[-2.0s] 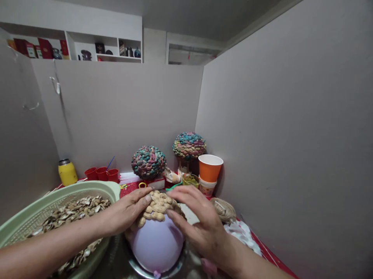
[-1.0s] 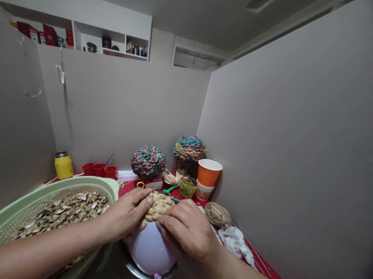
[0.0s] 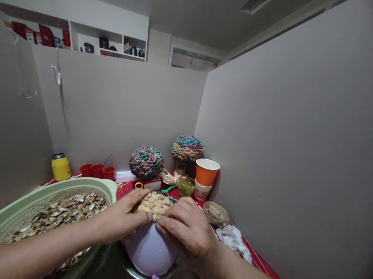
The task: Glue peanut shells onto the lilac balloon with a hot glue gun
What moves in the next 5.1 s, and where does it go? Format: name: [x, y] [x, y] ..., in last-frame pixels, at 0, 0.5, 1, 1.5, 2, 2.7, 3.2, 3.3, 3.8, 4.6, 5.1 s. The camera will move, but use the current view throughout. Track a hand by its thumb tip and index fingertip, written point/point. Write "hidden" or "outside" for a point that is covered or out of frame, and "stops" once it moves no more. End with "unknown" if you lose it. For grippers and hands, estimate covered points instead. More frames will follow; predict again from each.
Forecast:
left hand: [149, 215]/[151, 191] [149, 215]/[151, 191] [150, 217]/[151, 191] [151, 218]/[151, 191] [152, 217]/[151, 191] [152, 205]/[151, 191] [152, 206]/[150, 191] unknown
right hand: [164, 224]/[158, 224] [169, 224]/[161, 224] [168, 226]/[161, 225] [177, 221]/[169, 219] [165, 221]/[163, 198] [171, 222]/[168, 213] [167, 225]/[160, 226] [167, 225]/[160, 225] [165, 225]/[159, 225] [163, 222]/[160, 224] [165, 226]/[161, 228]

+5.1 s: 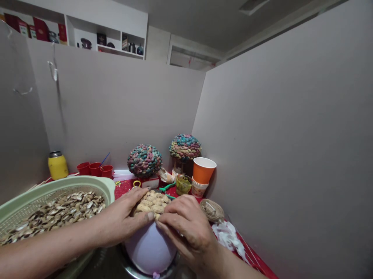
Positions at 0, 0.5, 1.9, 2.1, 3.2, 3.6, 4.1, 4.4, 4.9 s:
lilac balloon with peanut shells: [150, 234] [150, 234] [149, 232] [149, 232] [150, 229] [149, 241] [151, 247] [151, 257] [150, 257]
steel bowl: [149, 272] [149, 272] [149, 272] [149, 272] [146, 267] outside outside outside outside
left hand: [152, 214]/[150, 189] [153, 213]/[152, 190] outside outside outside outside outside outside outside
right hand: [163, 223]/[159, 225] [174, 234]/[162, 228] [195, 215]/[190, 225] [193, 214]/[189, 213] [185, 216]/[177, 207] [186, 217]/[175, 211] [187, 219]/[175, 216] [185, 221]/[174, 220] [184, 221]/[174, 223]

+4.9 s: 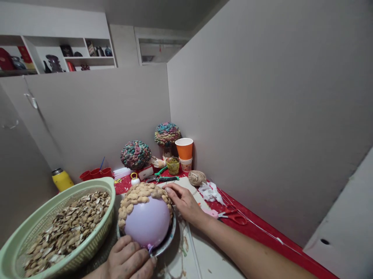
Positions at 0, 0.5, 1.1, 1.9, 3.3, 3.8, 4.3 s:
pink hot glue gun: [211, 213] [211, 213] [211, 213] [194, 205] [188, 185] [187, 187] [185, 188]
left hand: [149, 260]/[154, 262] outside outside outside unknown
right hand: [166, 188]/[162, 193] [168, 187]/[162, 192] [182, 194]/[183, 196] [209, 215]/[195, 203] [180, 190]/[180, 199] [179, 193]/[180, 204] [178, 194]/[179, 206]

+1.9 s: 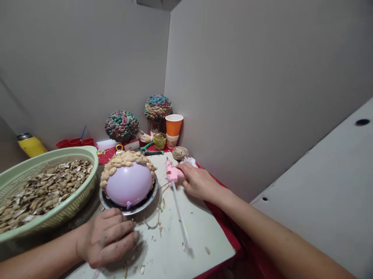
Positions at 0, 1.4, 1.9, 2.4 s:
pink hot glue gun: [174, 173] [172, 155] [170, 158] [169, 158]
right hand: [185, 181]/[175, 172] [164, 160]/[162, 169] [163, 163]/[162, 173] [161, 164]/[160, 175]

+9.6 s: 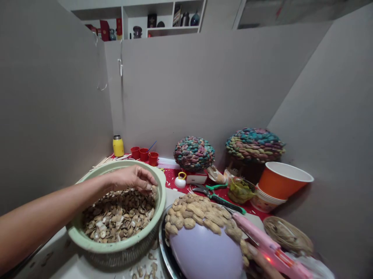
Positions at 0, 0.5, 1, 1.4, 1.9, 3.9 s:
peanut shell half: [154, 189] [255, 267] outside outside outside hidden
left hand: [152, 190]/[156, 186] [269, 278]/[241, 255] outside outside outside outside

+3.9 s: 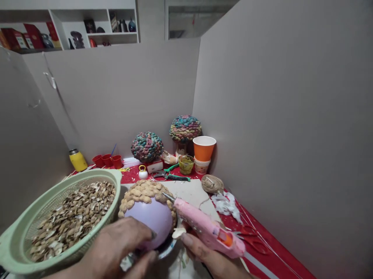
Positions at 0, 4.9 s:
left hand: [148, 247]/[161, 233] [124, 205]/[130, 205]

